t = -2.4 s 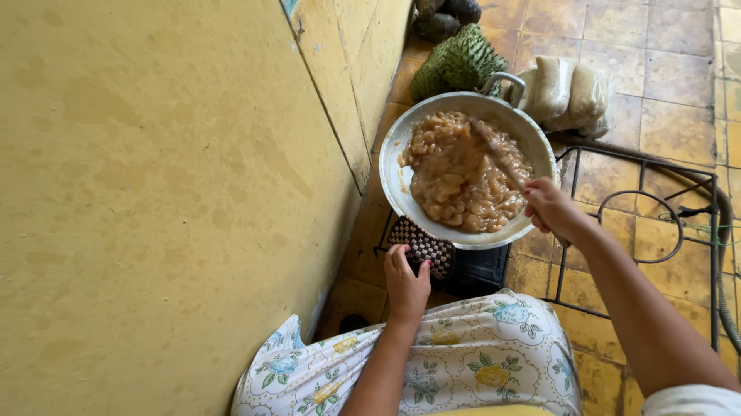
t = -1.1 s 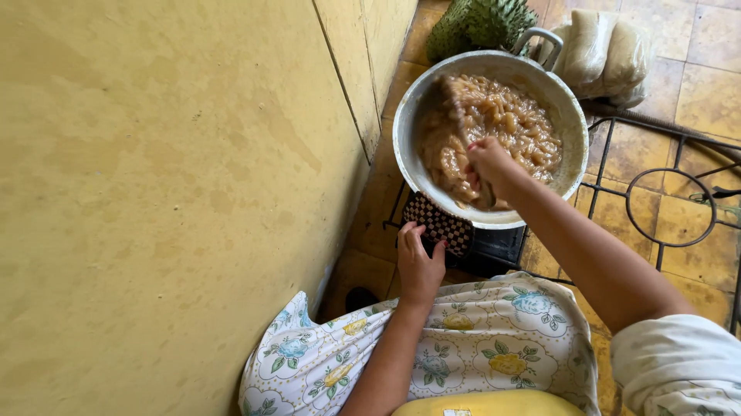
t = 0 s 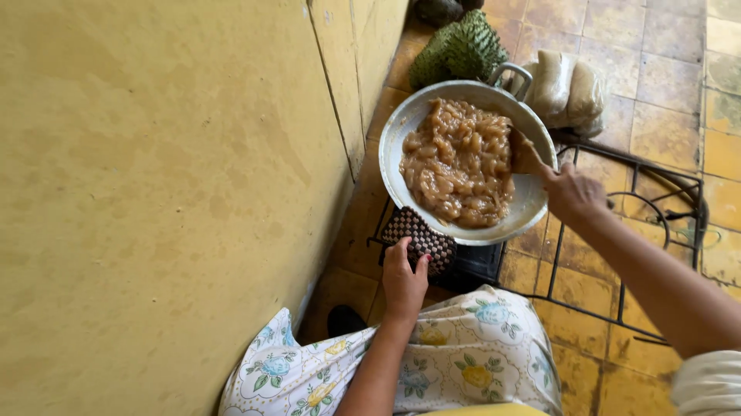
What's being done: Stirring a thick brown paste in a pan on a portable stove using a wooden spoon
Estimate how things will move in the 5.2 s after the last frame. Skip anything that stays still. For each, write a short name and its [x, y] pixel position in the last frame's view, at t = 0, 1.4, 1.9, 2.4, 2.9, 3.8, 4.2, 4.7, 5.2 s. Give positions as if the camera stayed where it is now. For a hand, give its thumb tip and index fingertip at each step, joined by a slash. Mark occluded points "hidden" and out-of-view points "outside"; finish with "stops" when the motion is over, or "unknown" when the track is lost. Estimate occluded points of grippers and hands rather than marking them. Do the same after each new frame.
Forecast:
wooden spoon: [542, 170] [543, 165] [579, 144] [513, 172] [587, 154] [488, 183] [556, 186] [548, 192] [563, 213]
left hand: [427, 257]/[410, 239] [430, 263]/[409, 244] [428, 260]/[408, 241] [433, 261]/[409, 242] [432, 261]/[410, 242] [429, 256]/[404, 243] [426, 258]/[409, 261] [428, 256]/[413, 261] [428, 253]/[412, 255]
right hand: [554, 176]/[533, 155] [551, 172]/[542, 161] [598, 145]/[585, 129] [518, 185]/[518, 173] [609, 172]/[602, 151] [493, 184]/[492, 191] [565, 195]/[565, 196] [572, 212]/[566, 206] [591, 225]/[590, 225]

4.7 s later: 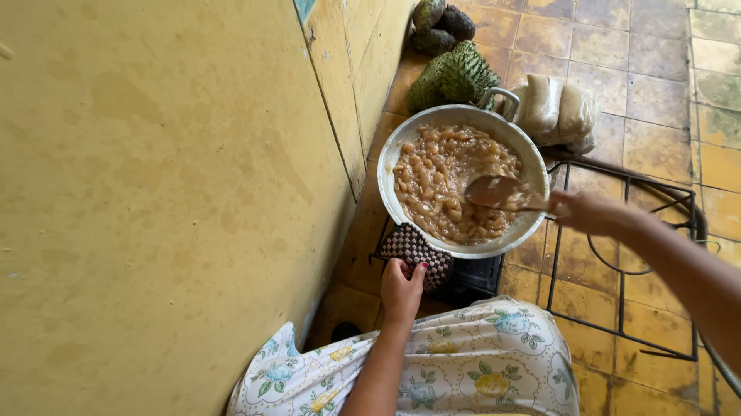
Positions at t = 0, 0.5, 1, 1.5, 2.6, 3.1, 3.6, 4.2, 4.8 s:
wooden spoon: [535, 202] [550, 221] [464, 207] [523, 188] [516, 177] [575, 175] [500, 184] [566, 209] [474, 204]
right hand: [558, 221]/[553, 215] [576, 232]/[576, 232] [470, 212]/[476, 206] [538, 196]/[532, 201] [524, 186]/[525, 179] [595, 182]/[581, 171] [509, 188]/[504, 182] [578, 218]/[580, 217] [476, 203]/[482, 202]

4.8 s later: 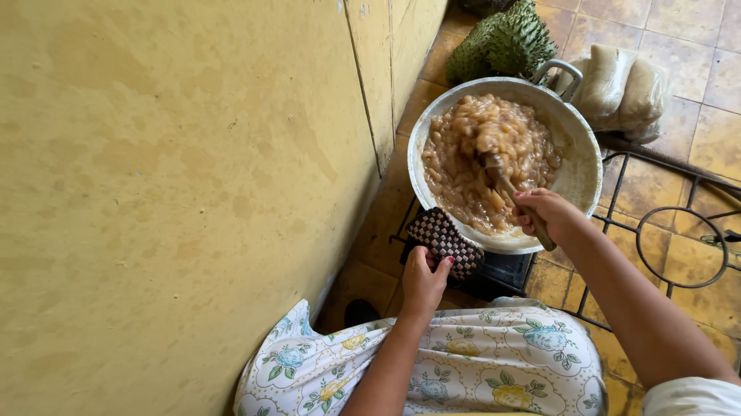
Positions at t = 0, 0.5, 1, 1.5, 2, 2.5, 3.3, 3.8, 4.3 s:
wooden spoon: [514, 196] [581, 202] [603, 194] [629, 220] [632, 216] [603, 209] [585, 221] [620, 239] [477, 215]
checkered pot holder: [446, 242] [447, 241] [448, 241] [446, 245] [414, 234] [411, 232] [411, 240] [425, 240] [438, 242]
left hand: [452, 260]/[433, 259] [450, 258]/[434, 257] [450, 258]/[436, 257] [443, 260]/[436, 259] [410, 248]/[407, 251] [412, 246]/[405, 248] [414, 254]/[404, 256] [422, 256]/[414, 253] [434, 257]/[428, 257]
right hand: [517, 196]/[523, 195] [593, 212]/[588, 210] [636, 204]/[630, 210] [649, 227]/[656, 231] [643, 219]/[653, 229] [606, 231]/[620, 213] [605, 237]/[607, 223] [671, 245]/[685, 256] [487, 226]/[490, 221]

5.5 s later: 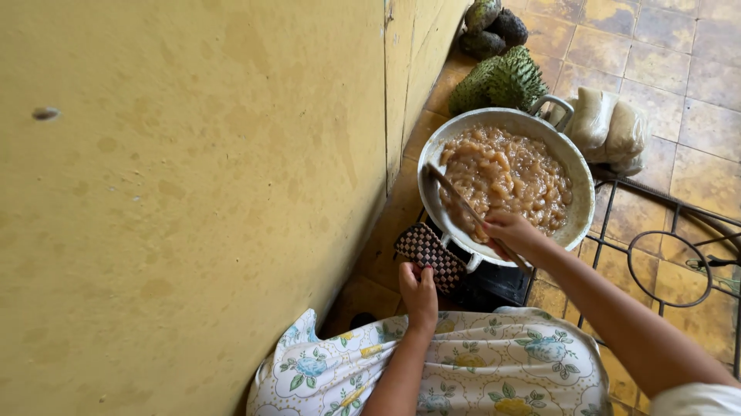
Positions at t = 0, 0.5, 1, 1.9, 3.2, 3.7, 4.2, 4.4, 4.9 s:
wooden spoon: [475, 216] [523, 199] [568, 254] [600, 185] [491, 162] [637, 192] [579, 176] [621, 191] [606, 194]
checkered pot holder: [430, 255] [438, 253] [447, 254] stops
left hand: [429, 268]/[422, 272] [438, 266]/[431, 268] [443, 269]/[436, 268] stops
right hand: [484, 226]/[484, 225] [534, 208]/[527, 209] [598, 263]/[601, 268] [610, 190]/[607, 178] [524, 155]/[515, 156] [652, 195]/[649, 197] [588, 185]/[587, 165] [632, 193]/[626, 186] [615, 197]/[615, 199]

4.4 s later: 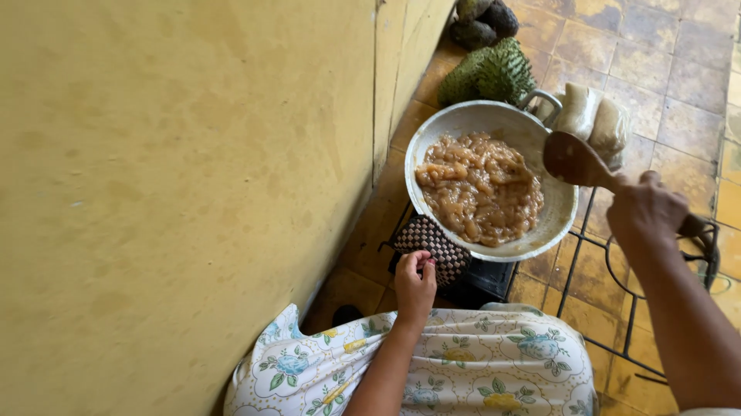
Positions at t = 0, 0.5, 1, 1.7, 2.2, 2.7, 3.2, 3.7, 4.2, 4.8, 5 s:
wooden spoon: [616, 185] [600, 188] [580, 163] [587, 227] [567, 238] [603, 214] [559, 210] [587, 191] [538, 245] [521, 208] [550, 216]
right hand: [627, 188]/[621, 180] [610, 191]/[610, 193] [590, 168]/[589, 171] [608, 231]/[606, 228] [576, 248]/[586, 230] [618, 229]/[626, 231] [559, 218]/[565, 212] [601, 196]/[610, 202] [541, 262]/[551, 249] [529, 207]/[526, 213] [562, 219]/[546, 227]

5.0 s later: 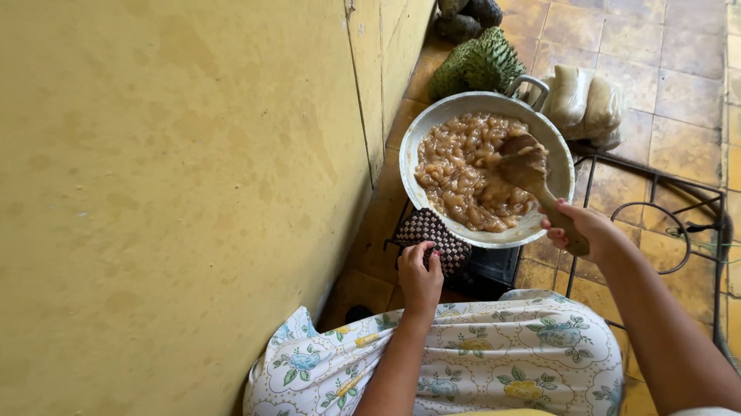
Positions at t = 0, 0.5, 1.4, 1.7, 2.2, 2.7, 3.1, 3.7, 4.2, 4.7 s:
wooden spoon: [546, 199] [542, 195] [523, 224] [483, 197] [564, 180] [566, 190] [547, 229] [485, 190] [515, 186] [605, 198]
right hand: [558, 200]/[543, 210] [553, 219]/[555, 214] [533, 237]/[539, 236] [491, 203]/[496, 204] [575, 196]/[563, 203] [595, 202]/[594, 207] [591, 238]/[582, 238] [498, 197]/[494, 199] [523, 207]/[525, 200] [620, 205]/[628, 211]

